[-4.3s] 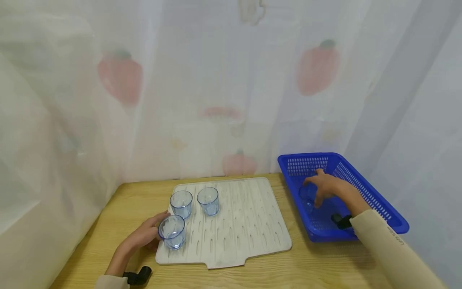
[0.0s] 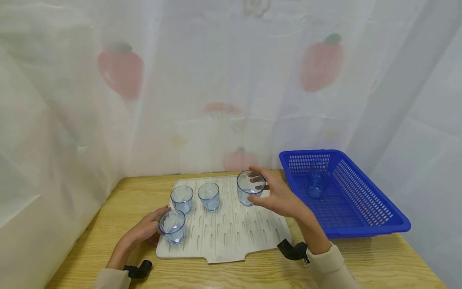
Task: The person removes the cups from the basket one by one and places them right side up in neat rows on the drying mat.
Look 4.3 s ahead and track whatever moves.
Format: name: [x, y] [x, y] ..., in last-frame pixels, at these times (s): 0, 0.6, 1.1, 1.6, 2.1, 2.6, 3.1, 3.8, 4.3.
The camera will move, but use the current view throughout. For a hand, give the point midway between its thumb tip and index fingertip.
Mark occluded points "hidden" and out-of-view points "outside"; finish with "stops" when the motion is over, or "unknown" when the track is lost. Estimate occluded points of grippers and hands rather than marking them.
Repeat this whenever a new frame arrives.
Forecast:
clear blue glass cup: [250, 188] [230, 201] [215, 215] [209, 222] stops
right hand: [247, 183] [225, 198] [212, 211] [207, 218] [206, 219] [206, 220] [208, 222] [214, 212] [245, 179]

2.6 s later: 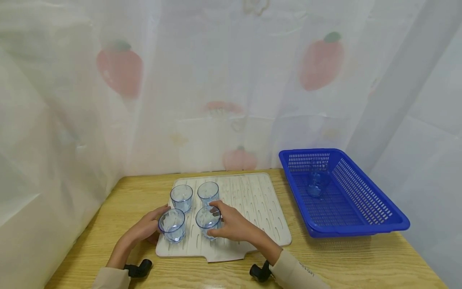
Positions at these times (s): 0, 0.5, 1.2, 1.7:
right hand: [206, 219] [207, 221] [214, 211] [245, 178]

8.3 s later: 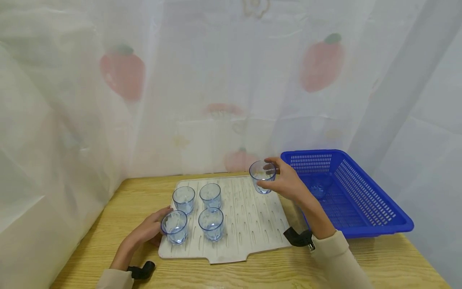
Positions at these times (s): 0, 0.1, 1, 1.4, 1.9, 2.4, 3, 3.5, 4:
clear blue glass cup: [263, 177] [260, 178] [244, 189] [242, 191] stops
right hand: [261, 172] [259, 174] [242, 184] [241, 187] [239, 188] [239, 189] [241, 190] [243, 180] [256, 169]

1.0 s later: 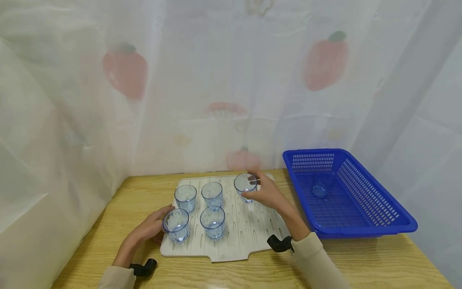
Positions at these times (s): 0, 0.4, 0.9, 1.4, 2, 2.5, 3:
right hand: [244, 183] [242, 186] [241, 187] [241, 188] [243, 189] [244, 179] [257, 168]

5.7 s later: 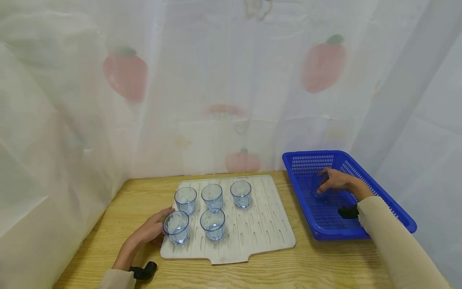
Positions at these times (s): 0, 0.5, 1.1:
clear blue glass cup: [321, 185] [323, 182] [322, 175]
right hand: [319, 186] [321, 184] [318, 176]

